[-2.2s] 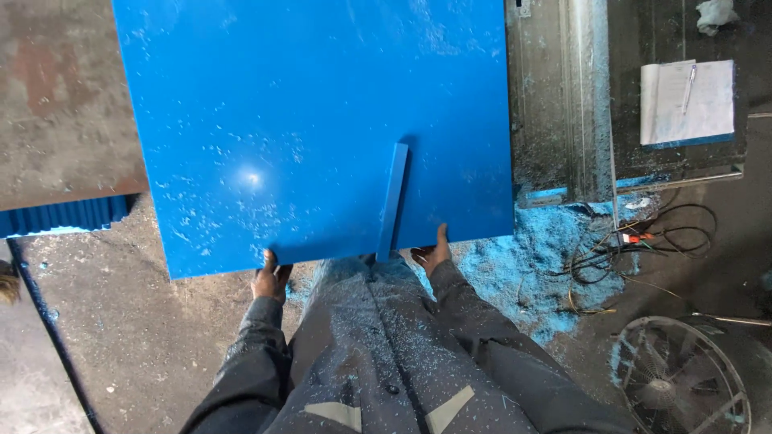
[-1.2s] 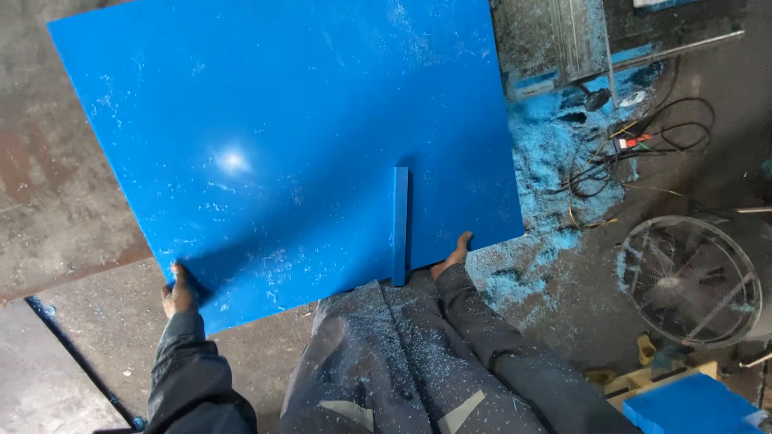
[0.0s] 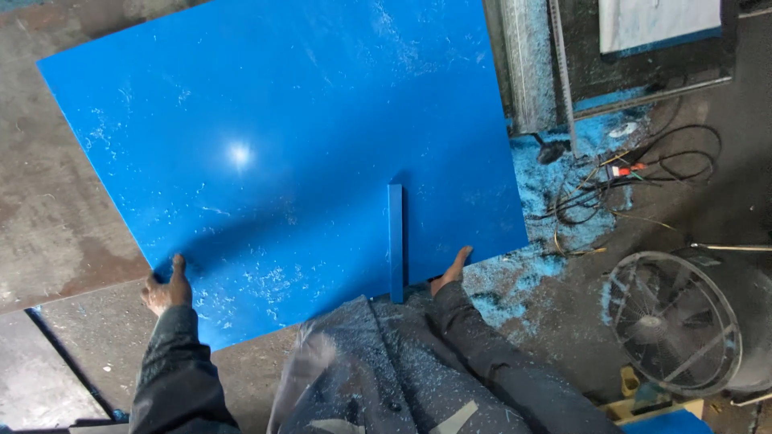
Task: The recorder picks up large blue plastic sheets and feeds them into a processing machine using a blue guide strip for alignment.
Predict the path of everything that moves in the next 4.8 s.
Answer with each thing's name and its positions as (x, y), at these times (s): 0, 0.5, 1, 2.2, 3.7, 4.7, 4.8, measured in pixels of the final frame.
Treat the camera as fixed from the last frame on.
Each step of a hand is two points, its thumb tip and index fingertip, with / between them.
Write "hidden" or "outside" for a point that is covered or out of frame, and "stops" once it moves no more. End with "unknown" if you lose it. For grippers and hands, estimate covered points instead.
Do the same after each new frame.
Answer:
large blue plastic sheet: (302, 157) (304, 136) (302, 124) (314, 110) (332, 156) (331, 130) (332, 129)
left hand: (181, 256)/(153, 273) (143, 186)/(111, 207) (144, 169)/(110, 185) (151, 156)/(119, 164) (347, 283)/(341, 228) (342, 270)/(347, 221) (342, 272)/(347, 220)
right hand: (473, 247)/(456, 247) (472, 244)/(452, 240) (472, 237)/(456, 231) (446, 240)/(447, 247) (518, 220)/(512, 170) (527, 224)/(528, 177) (536, 216)/(531, 176)

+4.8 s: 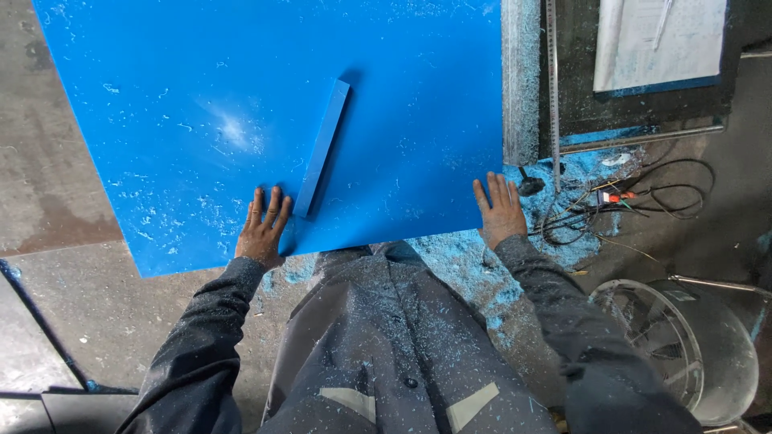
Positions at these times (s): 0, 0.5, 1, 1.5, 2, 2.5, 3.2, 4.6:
large blue plastic sheet: (283, 102) (279, 96) (280, 96) (275, 97) (262, 88) (255, 79) (262, 75) (247, 65)
narrow blue guide strip: (322, 148) (322, 148) (322, 148) (322, 148) (322, 148) (322, 148) (274, 55) (470, 177)
left hand: (279, 254)/(289, 199) (280, 250)/(286, 191) (277, 244)/(285, 183) (282, 236)/(278, 172) (284, 219)/(267, 147) (279, 207)/(262, 130) (273, 196)/(253, 117) (262, 182)/(238, 100)
right hand: (481, 224)/(477, 180) (506, 193)/(489, 156) (501, 182)/(491, 144) (495, 160)/(485, 129) (492, 130)/(485, 98) (410, 130)/(424, 100) (296, 115)/(322, 98) (475, 220)/(467, 239)

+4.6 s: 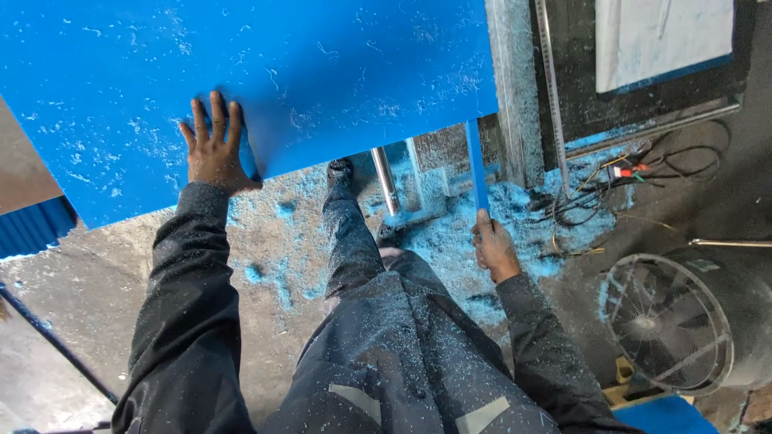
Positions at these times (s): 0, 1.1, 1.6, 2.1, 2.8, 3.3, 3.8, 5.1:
large blue plastic sheet: (241, 66) (217, 36) (202, 15) outside outside outside outside outside
narrow blue guide strip: (476, 166) (458, 117) (454, 102) (443, 79) (432, 29) (434, 16) outside outside
left hand: (262, 186)/(234, 103) (230, 142)/(195, 46) (224, 132)/(185, 30) (213, 114)/(172, 12) (180, 63)/outside (173, 52)/outside (167, 39)/outside (50, 37)/(87, 41)
right hand: (481, 214)/(474, 234) (468, 165)/(464, 190) (467, 151)/(463, 174) (458, 133)/(452, 156) (448, 87)/(447, 119) (454, 72)/(453, 106) (460, 56)/(457, 93) (296, 11)/(302, 25)

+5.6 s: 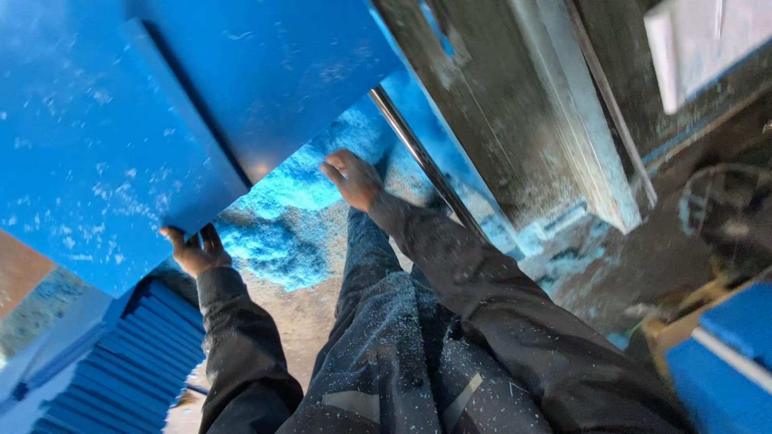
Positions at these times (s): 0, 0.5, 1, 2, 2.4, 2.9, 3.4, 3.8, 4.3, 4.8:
large blue plastic sheet: (157, 108) (216, 73) (199, 73) (189, 95) (183, 87) (213, 93) (202, 79) (228, 64) (249, 81) (249, 84)
left hand: (158, 235)/(172, 217) (145, 201)/(176, 193) (163, 204)/(186, 192) (199, 249)/(185, 210) (225, 262)/(201, 235) (263, 281)/(238, 269) (283, 279)/(265, 278) (286, 266)/(276, 266) (130, 194)/(129, 204) (136, 168)/(130, 201)
right hand: (329, 168)/(332, 157) (498, 120)/(539, 98) (522, 260)/(541, 249) (447, 238)/(453, 242) (462, 241)/(467, 245) (406, 99)/(394, 125) (406, 107)/(405, 124) (417, 110)/(417, 126) (468, 123)/(459, 142) (488, 124)/(482, 146)

